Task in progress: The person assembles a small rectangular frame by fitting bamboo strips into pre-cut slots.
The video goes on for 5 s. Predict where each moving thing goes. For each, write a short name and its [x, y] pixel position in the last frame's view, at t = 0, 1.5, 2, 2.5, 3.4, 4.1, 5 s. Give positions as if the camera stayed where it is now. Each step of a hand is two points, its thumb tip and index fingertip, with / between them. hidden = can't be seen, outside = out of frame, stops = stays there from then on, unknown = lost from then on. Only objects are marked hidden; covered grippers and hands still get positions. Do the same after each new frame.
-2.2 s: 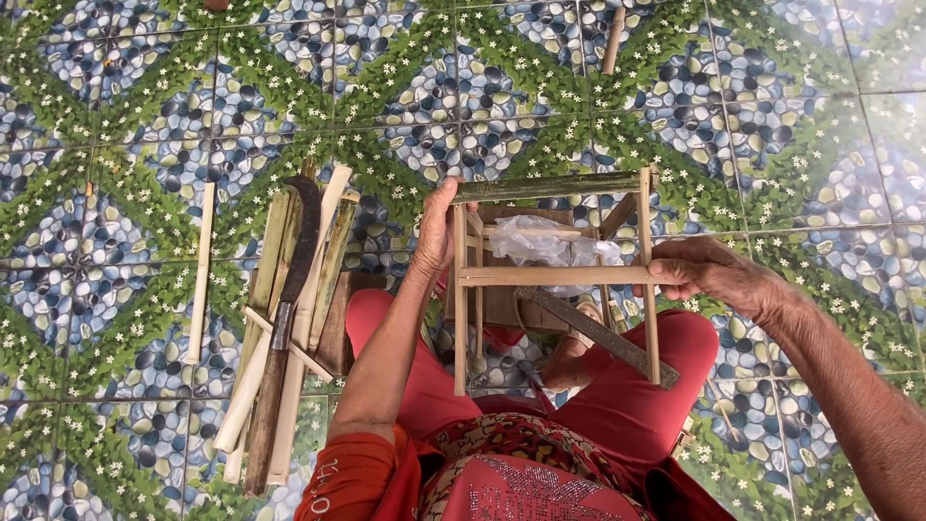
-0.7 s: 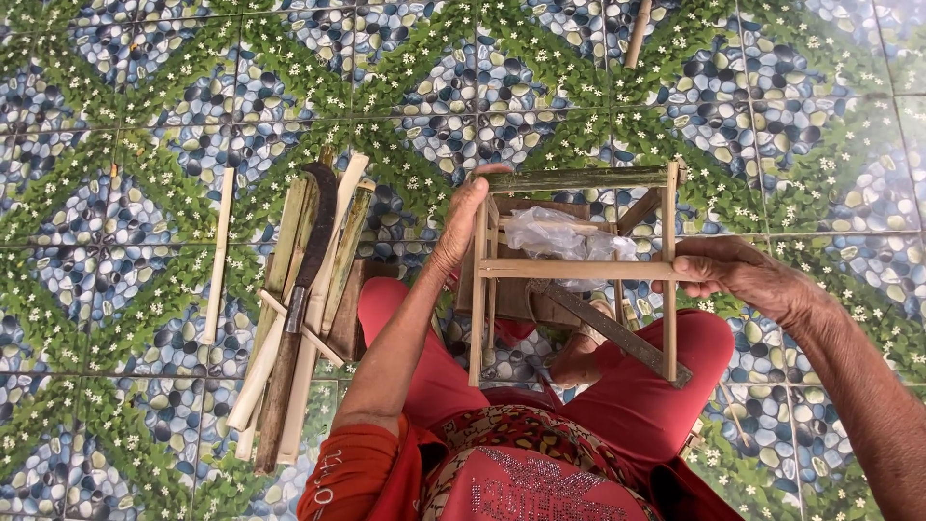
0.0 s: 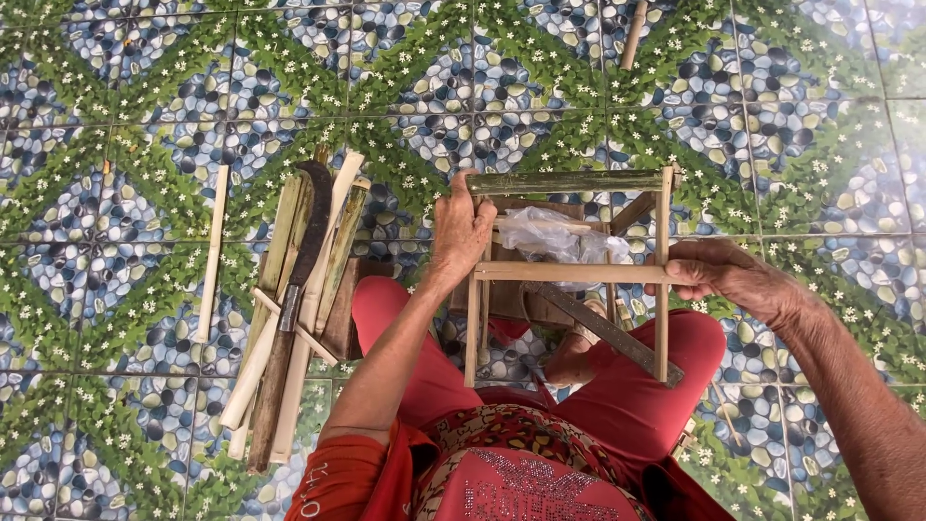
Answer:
left hand: [476, 207]/[481, 174] [488, 199]/[467, 161] [616, 284]/[609, 248] [609, 279]/[609, 249] [664, 264]/[631, 279] [606, 230]/[612, 221] [483, 214]/[463, 211]
right hand: [670, 270]/[652, 271] [658, 265]/[648, 271] [656, 262]/[650, 277] [652, 260]/[666, 279] [662, 259]/[648, 274] [663, 263]/[668, 285] [664, 259]/[680, 288]

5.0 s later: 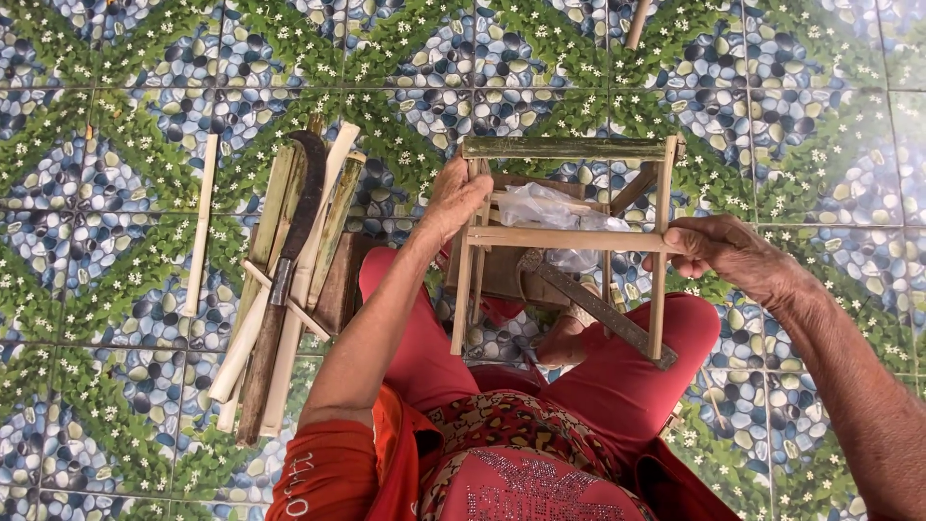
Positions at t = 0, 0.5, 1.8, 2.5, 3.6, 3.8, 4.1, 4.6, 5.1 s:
bamboo strip frame: [566, 234] [560, 235] [559, 233] [560, 234] [528, 221] [506, 214] [496, 207] [485, 194] [485, 194]
claw hammer: [595, 305] [595, 305] [595, 305] [595, 305] [544, 277] [582, 319] [580, 344] [549, 336] [541, 331]
left hand: [484, 187]/[464, 183] [479, 182]/[456, 183] [660, 243]/[658, 217] [663, 242]/[672, 232] [626, 216]/[632, 240] [594, 206]/[605, 229] [544, 195]/[562, 211] [488, 178]/[523, 184] [494, 189]/[526, 194]
right hand: [668, 235]/[683, 265] [661, 235]/[672, 265] [658, 233]/[637, 236] [663, 235]/[650, 224] [597, 337]/[617, 318] [600, 352]/[609, 327] [592, 374]/[601, 345] [574, 386]/[586, 361] [555, 380]/[568, 360]

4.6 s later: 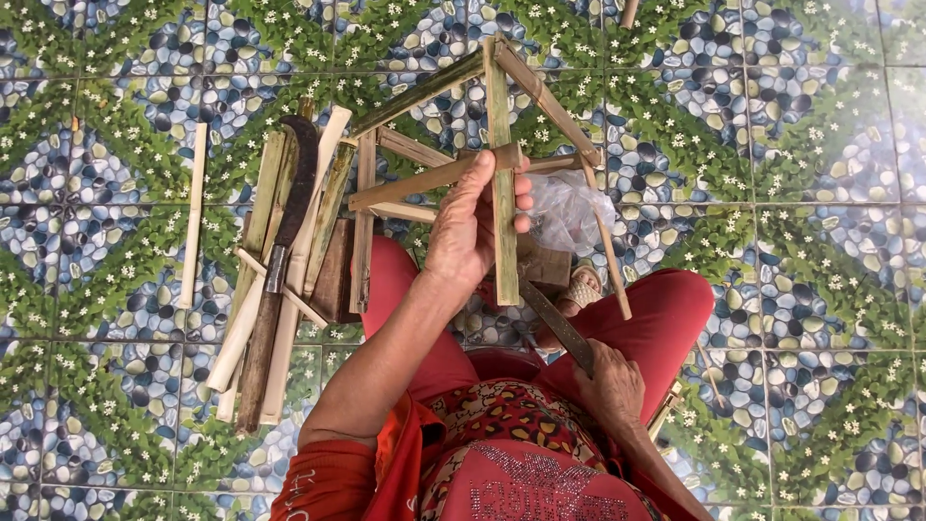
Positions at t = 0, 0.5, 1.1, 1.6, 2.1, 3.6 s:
bamboo strip frame: [485, 174] [484, 174] [498, 194] [489, 211] [472, 192] [376, 89]
claw hammer: [551, 318] [544, 314] [555, 332] [416, 318] stops
left hand: [488, 157]/[523, 162] [494, 168]/[527, 173] [586, 193]/[595, 214] [558, 224]/[571, 235] [475, 189]/[508, 190] [340, 87]/[403, 81]
right hand: [576, 369]/[588, 345] [557, 364]/[570, 344] [547, 358]/[569, 326] [615, 278]/[630, 260] [610, 294]/[624, 268] [629, 194]/[624, 202]

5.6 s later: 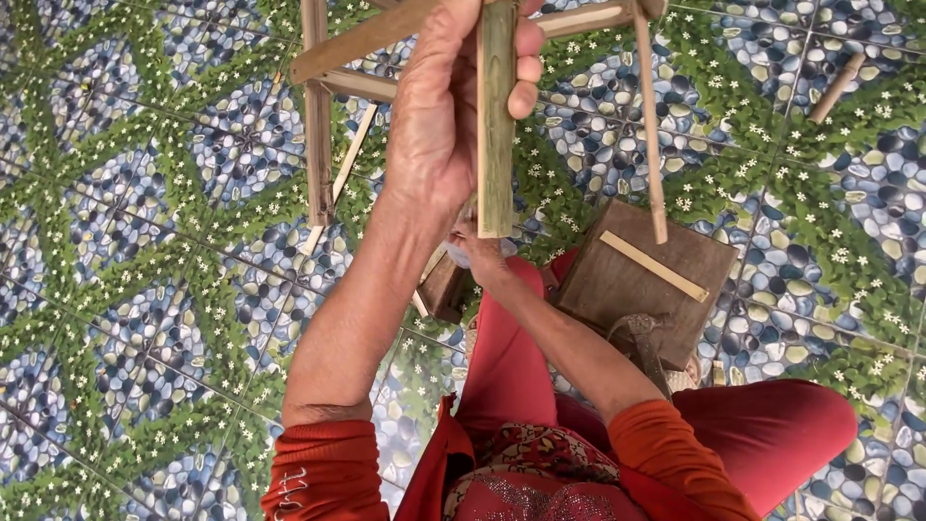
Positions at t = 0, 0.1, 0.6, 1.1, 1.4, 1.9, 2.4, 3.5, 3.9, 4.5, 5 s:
bamboo strip frame: [477, 51] [503, 56] [684, 106] [652, 115] [625, 141] [677, 199] [677, 255] [748, 265] [758, 265] [709, 292] [703, 298]
clear plastic bag: [459, 252] [456, 249] [445, 236] [419, 228] [430, 244] [431, 253] stops
left hand: outside/[532, 5] [508, 5]/[569, 12] [734, 111]/[750, 125] [716, 120]/[721, 139] [684, 133]/[695, 148] [735, 257]/[745, 265] [759, 325]/[757, 344] [813, 428]/[798, 386] [806, 399]/[751, 389] [730, 440]/[748, 405] [725, 450]/[737, 414]
right hand: [501, 244]/[473, 239] [484, 233]/[469, 224] [448, 256]/[437, 249] [398, 252]/[402, 255] [415, 316]/[415, 317] [619, 420]/[583, 405] outside/[884, 244] outside/[920, 345] [903, 378]/[904, 343] [777, 410]/[781, 391] [760, 436]/[759, 419]

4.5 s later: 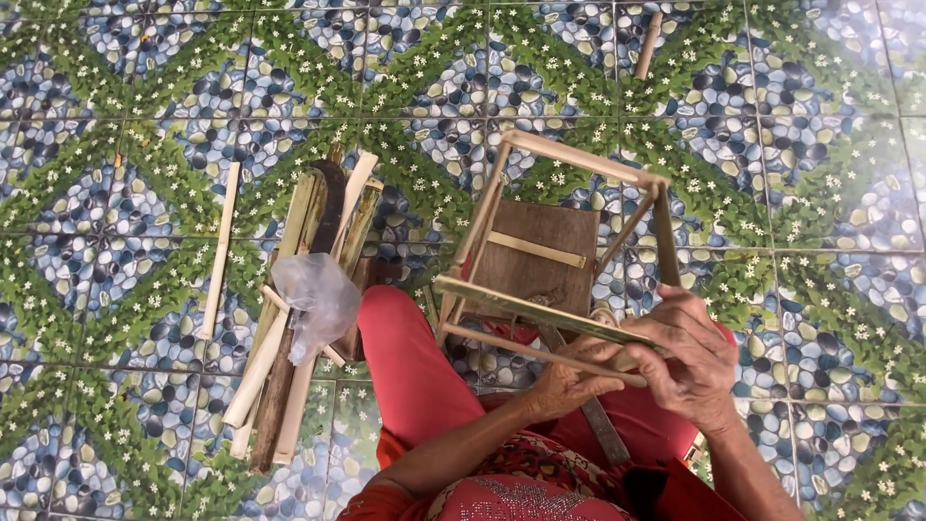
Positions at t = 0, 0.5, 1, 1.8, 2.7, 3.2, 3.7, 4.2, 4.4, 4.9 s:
bamboo strip frame: [557, 258] [554, 265] [547, 261] [546, 242] [549, 241] [547, 249] [551, 254] [557, 258] [567, 256] [565, 236]
left hand: [618, 380]/[622, 344] [615, 391]/[619, 354] [613, 383]/[619, 357] [602, 373]/[601, 331] [624, 367]/[623, 332] [623, 366]/[622, 336] [522, 401]/[539, 391] [438, 292]/[463, 277] [466, 296]/[475, 283] [469, 279]/[478, 267]
right hand: [627, 346]/[625, 328] [618, 374]/[613, 359] [615, 371]/[607, 364] [604, 383]/[613, 334] [602, 357]/[614, 324] [607, 363]/[621, 345] [607, 366]/[616, 353] [612, 363]/[619, 352] [612, 361]/[618, 349] [611, 346]/[623, 330]

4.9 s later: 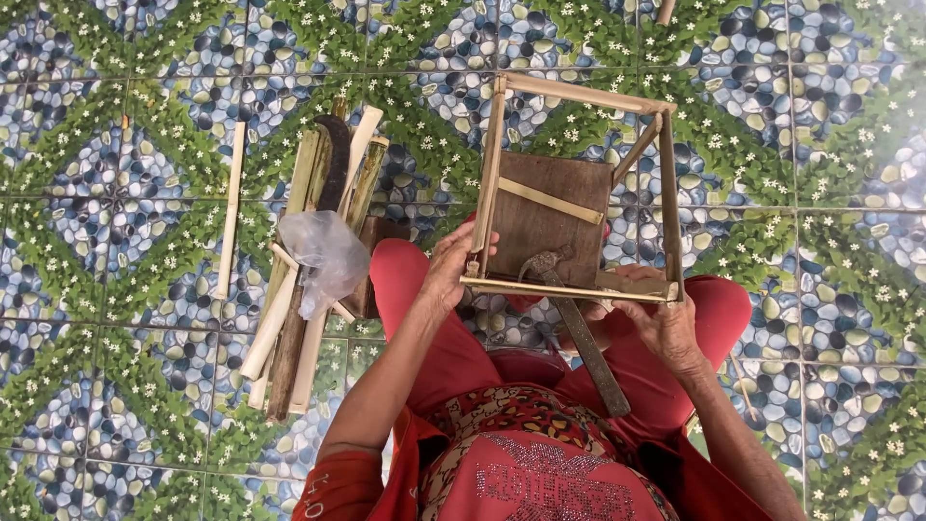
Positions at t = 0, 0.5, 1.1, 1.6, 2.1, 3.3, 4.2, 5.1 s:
bamboo strip frame: [577, 191] [575, 183] [567, 197] [567, 197] [564, 201] [564, 210] [564, 205] [587, 207]
left hand: [478, 234]/[487, 223] [469, 219]/[478, 211] [469, 229]/[475, 220] [469, 226]/[476, 217] [464, 234]/[472, 223] [461, 244]/[471, 261] [454, 242]/[466, 260] [473, 248]/[484, 267]
right hand: [621, 305]/[634, 288] [611, 286]/[619, 274] [606, 299]/[625, 283] [607, 296]/[619, 283] [609, 304]/[627, 287] [603, 300]/[619, 288] [605, 297]/[620, 287] [627, 301]/[638, 293]

